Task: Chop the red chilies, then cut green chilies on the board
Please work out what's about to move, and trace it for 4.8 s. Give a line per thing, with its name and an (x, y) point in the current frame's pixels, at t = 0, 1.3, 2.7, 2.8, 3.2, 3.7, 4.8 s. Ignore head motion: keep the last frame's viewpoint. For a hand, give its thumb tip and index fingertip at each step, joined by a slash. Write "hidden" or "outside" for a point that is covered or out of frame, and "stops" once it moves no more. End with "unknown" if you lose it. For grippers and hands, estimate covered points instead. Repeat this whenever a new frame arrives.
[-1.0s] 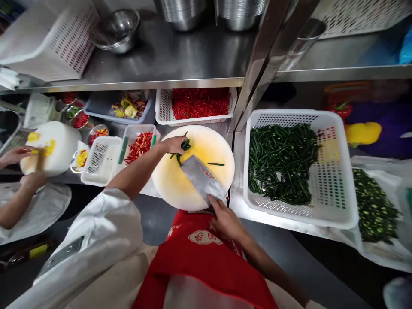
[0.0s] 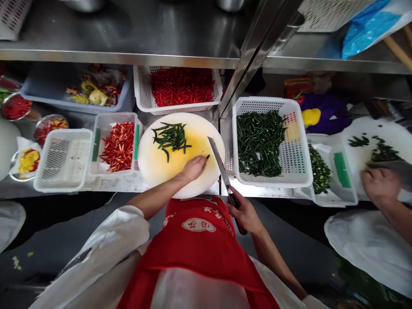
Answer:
steel cleaver: hidden (187, 177) (48, 170) (43, 171) (96, 192) (151, 145) (175, 162)
green chili: (207, 158) (179, 179) (152, 162) (152, 162) (152, 162) (152, 162) (164, 155)
left hand: (207, 164)/(207, 163) (181, 182)/(183, 179) (4, 200)/(21, 198) (2, 202)/(19, 200) outside/(12, 206) outside (166, 161)/(168, 160)

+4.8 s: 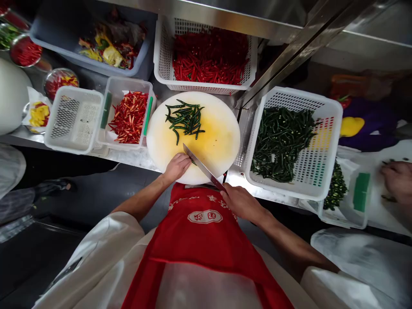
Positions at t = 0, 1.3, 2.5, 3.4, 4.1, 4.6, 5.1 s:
steel cleaver: (202, 167) (205, 175) (196, 157) (204, 151) (213, 141) (211, 146) (232, 129)
green chili: (192, 160) (211, 149) (211, 149) (211, 149) (211, 149) hidden hidden
green chili: hidden (215, 132) (195, 148) (198, 143) (203, 141) (209, 129) hidden
green chili: hidden hidden hidden hidden hidden (219, 102) (209, 92)
left hand: (191, 164)/(192, 162) (207, 133)/(210, 133) (193, 148)/(194, 151) (197, 141)/(199, 141) (202, 135)/(203, 137) (215, 104)/(215, 105) (206, 97)/(206, 96)
right hand: (221, 192)/(222, 192) (200, 205)/(196, 206) (183, 180)/(182, 183) (198, 176)/(196, 179) (216, 164)/(216, 167) (228, 172)/(228, 175) (253, 145)/(253, 150)

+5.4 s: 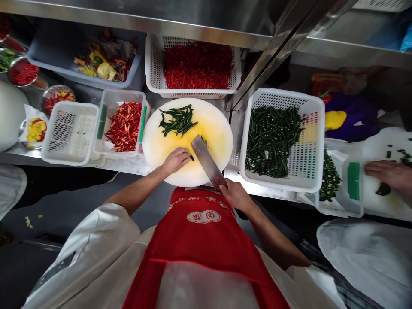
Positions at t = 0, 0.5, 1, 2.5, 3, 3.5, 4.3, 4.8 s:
steel cleaver: (207, 161) (204, 151) (203, 135) (208, 133) (213, 127) (218, 124) (217, 132) (222, 131)
green chili: hidden hidden (187, 142) (195, 138) (193, 132) hidden hidden hidden
green chili: hidden hidden hidden hidden hidden (170, 124) (208, 140) (209, 140)
left hand: (190, 159)/(191, 157) (190, 152)/(191, 151) (181, 138)/(182, 137) (194, 140)/(195, 140) (176, 126)/(177, 124) (172, 128)/(171, 126) (207, 139)/(206, 138) (211, 142)/(206, 137)
right hand: (221, 184)/(222, 187) (228, 164)/(230, 165) (225, 148)/(227, 150) (230, 139)/(233, 140) (239, 133)/(242, 136) (242, 133)/(242, 135) (244, 137)/(241, 136) (250, 135)/(249, 135)

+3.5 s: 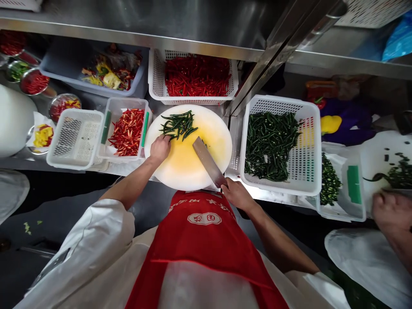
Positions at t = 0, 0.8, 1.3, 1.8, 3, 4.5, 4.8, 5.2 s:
steel cleaver: (209, 162) (203, 169) (208, 171) (205, 171) (211, 164) (204, 177) (208, 160) (197, 164)
green chili: (170, 137) (192, 170) (194, 171) (196, 172) hidden hidden hidden hidden
green chili: hidden (199, 133) (199, 133) (199, 133) (199, 133) (203, 132) (190, 144) (189, 163)
left hand: (170, 142)/(171, 139) (191, 169)/(192, 167) (194, 174)/(194, 167) (196, 174)/(195, 169) (199, 166)/(198, 163) (199, 132)/(200, 133) (189, 145)/(190, 142) (186, 165)/(189, 165)
right hand: (223, 185)/(224, 186) (222, 190)/(222, 187) (228, 192)/(229, 191) (224, 192)/(226, 192) (229, 185)/(231, 186) (228, 196)/(229, 199) (222, 182)/(223, 183) (215, 183)/(217, 184)

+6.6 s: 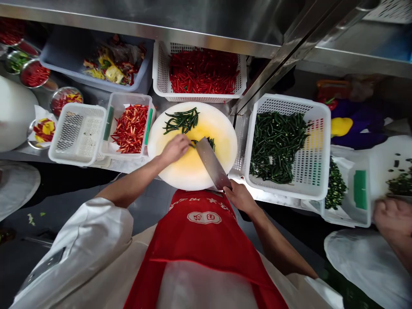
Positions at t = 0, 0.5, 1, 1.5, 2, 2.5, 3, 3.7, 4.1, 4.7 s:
steel cleaver: (212, 163) (202, 166) (194, 156) (200, 166) (192, 167) (190, 157) (189, 158) (169, 159) (181, 158) (171, 158)
green chili: (192, 145) (190, 163) (188, 165) hidden hidden hidden hidden hidden hidden hidden
green chili: hidden hidden hidden (170, 143) (182, 164) (176, 160) hidden hidden hidden hidden
green chili: hidden hidden hidden hidden hidden hidden (170, 165) (166, 164) (162, 159) hidden
left hand: (190, 146)/(192, 144) (189, 164)/(190, 164) (186, 164)/(188, 165) (167, 144)/(170, 144) (178, 163)/(180, 163) (165, 143)/(168, 143) (167, 162)/(170, 162) (163, 165)/(167, 166) (150, 131)/(152, 130) unknown
right hand: (226, 186)/(227, 188) (219, 187)/(220, 188) (208, 176)/(210, 177) (214, 186)/(215, 188) (208, 188)/(210, 189) (201, 180)/(203, 182) (201, 181)/(203, 183) (185, 179)/(188, 181) (192, 181)/(196, 183) (183, 182)/(186, 184)

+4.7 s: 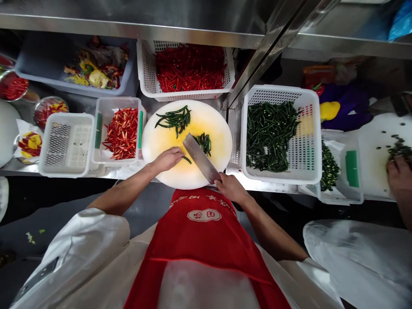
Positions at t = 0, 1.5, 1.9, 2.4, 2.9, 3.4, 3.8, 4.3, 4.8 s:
steel cleaver: (200, 158) (188, 178) (185, 180) (173, 185) (177, 177) (162, 179) (169, 198) (155, 191) (163, 200)
green chili: hidden (196, 134) (182, 167) (178, 168) (178, 169) (184, 182) hidden hidden hidden
green chili: hidden hidden hidden hidden hidden (219, 170) (180, 177) (171, 181) (175, 181)
right hand: (216, 180)/(218, 181) (187, 208)/(187, 210) (172, 207)/(172, 209) (154, 211)/(155, 213) (154, 200)/(154, 202) (133, 198)/(131, 199) (138, 202)/(136, 202) (124, 194)/(123, 193) (131, 198)/(131, 197)

